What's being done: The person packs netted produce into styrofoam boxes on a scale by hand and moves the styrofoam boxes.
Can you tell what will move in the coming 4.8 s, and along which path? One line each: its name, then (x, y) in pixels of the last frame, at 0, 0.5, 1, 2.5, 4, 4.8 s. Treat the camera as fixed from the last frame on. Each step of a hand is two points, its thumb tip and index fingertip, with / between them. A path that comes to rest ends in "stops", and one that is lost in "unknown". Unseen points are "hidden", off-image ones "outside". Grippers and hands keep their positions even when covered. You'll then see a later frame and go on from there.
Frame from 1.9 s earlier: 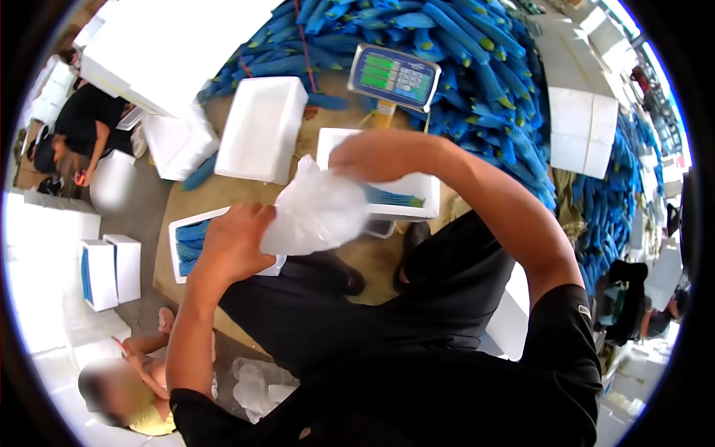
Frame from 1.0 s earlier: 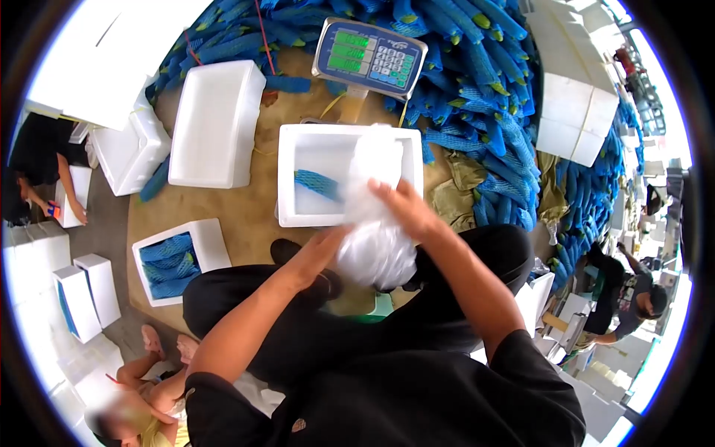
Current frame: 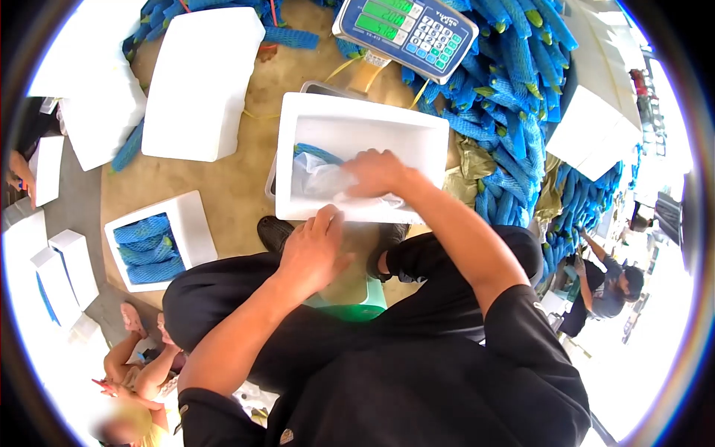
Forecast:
white plastic bag: (330, 181) (321, 182) (364, 186) (392, 180) stops
gourd in blue foam net: hidden hidden hidden (335, 137) (332, 141) (350, 136)
gourd in blue foam net: hidden hidden hidden hidden (383, 139) (379, 188)
gourd in blue foam net: hidden hidden hidden hidden (381, 123) (388, 111)
left hand: (345, 256)/(339, 216) (346, 241)/(337, 213) (347, 222)/(357, 178) (398, 176)/(387, 136) (331, 147)/(326, 140) (380, 201)/(380, 168)
right hand: (349, 193)/(351, 175) (346, 183)/(344, 176) (490, 171)/(489, 163) (499, 216)/(519, 224) (443, 188)/(424, 146) (420, 155)/(426, 131)

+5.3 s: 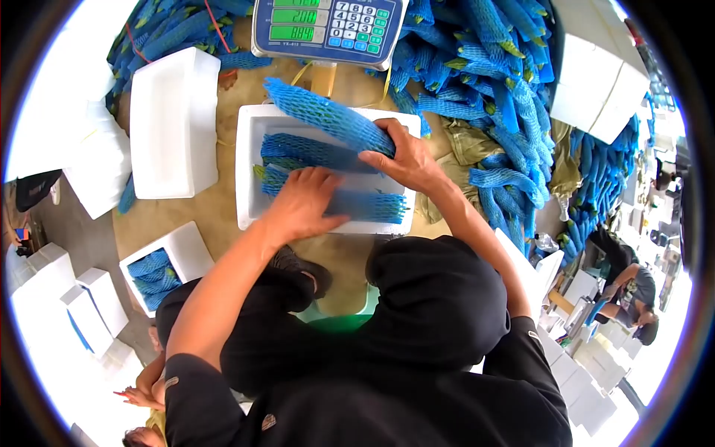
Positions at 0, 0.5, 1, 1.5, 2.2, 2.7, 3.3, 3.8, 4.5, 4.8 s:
gourd in blue foam net: (330, 117) (320, 162) (321, 160) (327, 162) (327, 162) (327, 162) hidden hidden hidden hidden
gourd in blue foam net: hidden hidden hidden hidden (492, 179) (437, 136) (331, 150) (337, 142) stops
left hand: (344, 224)/(341, 178) (348, 237)/(363, 193) (346, 218)/(334, 188) (325, 224)/(313, 189) (320, 229)/(345, 189) (343, 230)/(347, 172) (314, 166)/(319, 134) (310, 162)/(315, 129) (346, 150)/(342, 122) (346, 153)/(344, 124)
right hand: (365, 156)/(379, 125) (360, 178)/(347, 149) (339, 183)/(347, 155) (338, 195)/(346, 192) (485, 170)/(499, 178) (450, 199)/(449, 158) (348, 147)/(347, 139) (359, 165)/(354, 148) (494, 201)/(503, 187) (482, 203)/(495, 191)

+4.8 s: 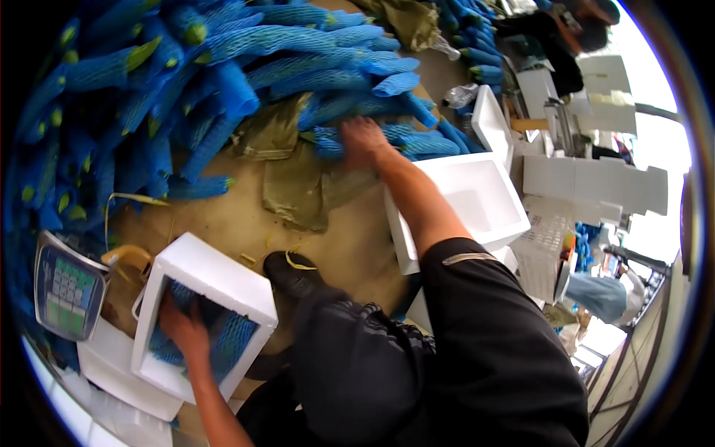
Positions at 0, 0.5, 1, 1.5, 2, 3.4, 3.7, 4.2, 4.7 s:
gourd in blue foam net: (369, 132) (363, 128) (173, 363) (198, 333) (195, 324) stops
gourd in blue foam net: (357, 148) (321, 158) (151, 404) (179, 418) (166, 375) (226, 344) stops
gourd in blue foam net: hidden hidden hidden hidden hidden (358, 240) (331, 265) stops
gourd in blue foam net: hidden hidden hidden hidden hidden hidden hidden (428, 175) (399, 162)
left hand: (193, 302)/(167, 288) (217, 319)/(174, 295) (169, 405)/(162, 387) (181, 420)/(180, 409) (185, 395)/(180, 377) (240, 369)/(188, 351) (235, 369)/(189, 348) stops
right hand: (347, 161)/(347, 134) (335, 173)/(302, 121) (200, 411)/(176, 377) (203, 366)/(186, 356) (178, 411)/(163, 375) (347, 247)/(357, 228) (357, 197)/(367, 179) (416, 170)/(416, 182) (404, 152)/(400, 153)

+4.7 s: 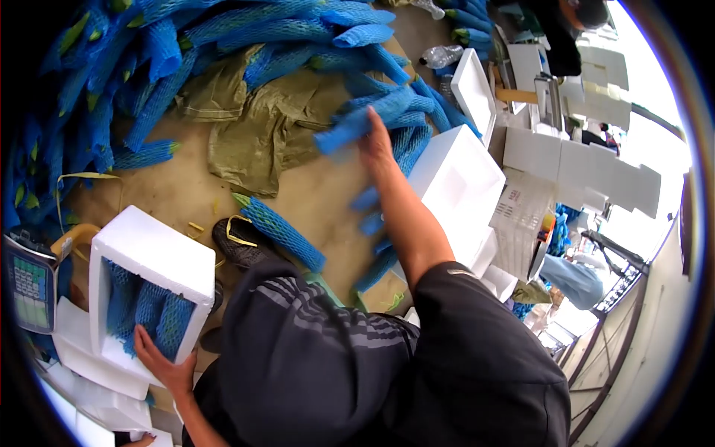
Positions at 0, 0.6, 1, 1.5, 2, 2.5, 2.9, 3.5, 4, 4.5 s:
gourd in blue foam net: (363, 121) (371, 158) (91, 309) (110, 337) (117, 290) (114, 295) (114, 295) (114, 295) hidden hidden
gourd in blue foam net: hidden hidden (138, 312) (136, 329) (138, 293) (140, 304) (140, 304) (140, 304) (140, 304) (156, 304)
gourd in blue foam net: hidden hidden hidden hidden (398, 138) (398, 138) (397, 141) (319, 172) (122, 318) (119, 315)
left hand: (188, 348)/(138, 326) (193, 345)/(142, 324) (191, 352)/(139, 336) (160, 363)/(135, 359) (127, 317)/(102, 312) (127, 323)/(102, 315) (128, 328)/(104, 317) (130, 333)/(103, 320) (162, 377)/(136, 378) (153, 349)/(135, 348)
right hand: (369, 110)/(364, 111) (372, 145)/(367, 153) (186, 336)/(138, 299) (148, 340)/(127, 341) (135, 315)/(129, 306) (371, 157)/(404, 144) (380, 149)/(418, 162) (327, 237)/(315, 211) (154, 343)/(105, 333) (125, 342)/(101, 335)

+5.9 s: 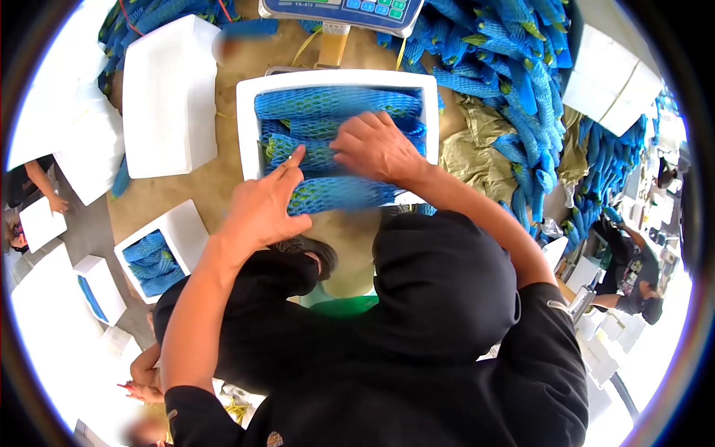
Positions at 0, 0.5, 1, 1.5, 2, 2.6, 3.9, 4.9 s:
gourd in blue foam net: (341, 193) (342, 189) (364, 176) stops
left hand: (300, 215)/(291, 185) (298, 217)/(297, 183) (341, 157)/(341, 115) (345, 167)/(349, 115) (376, 216)/(383, 175) (339, 149)/(339, 106) (345, 273)/(337, 246) (351, 254)/(354, 232)
right hand: (341, 159)/(343, 147) (379, 143)/(377, 131) (450, 179)/(446, 170) (443, 204)/(441, 199) (435, 246)/(436, 243) (428, 257)/(426, 253) (409, 254)/(407, 254) (468, 250)/(461, 252)

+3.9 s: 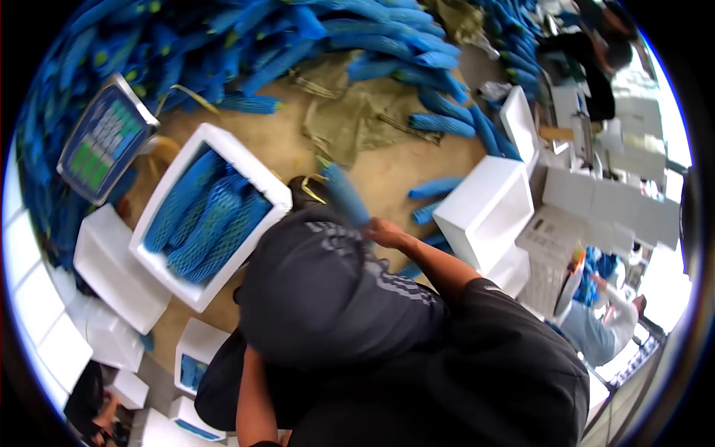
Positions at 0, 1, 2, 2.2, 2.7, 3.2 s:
gourd in blue foam net: (436, 188) (432, 185) (189, 217) (191, 210) stops
left hand: (288, 306)/(270, 289) (294, 282)/(285, 263) (194, 279)/(170, 271) (199, 264)/(163, 250) (178, 248)/(141, 237) (202, 243)/(160, 226)
right hand: (364, 233)/(365, 232) (420, 182)/(418, 189) (212, 193)/(190, 173) (261, 178)/(246, 156) (201, 181)/(186, 158) (195, 189)/(166, 173)

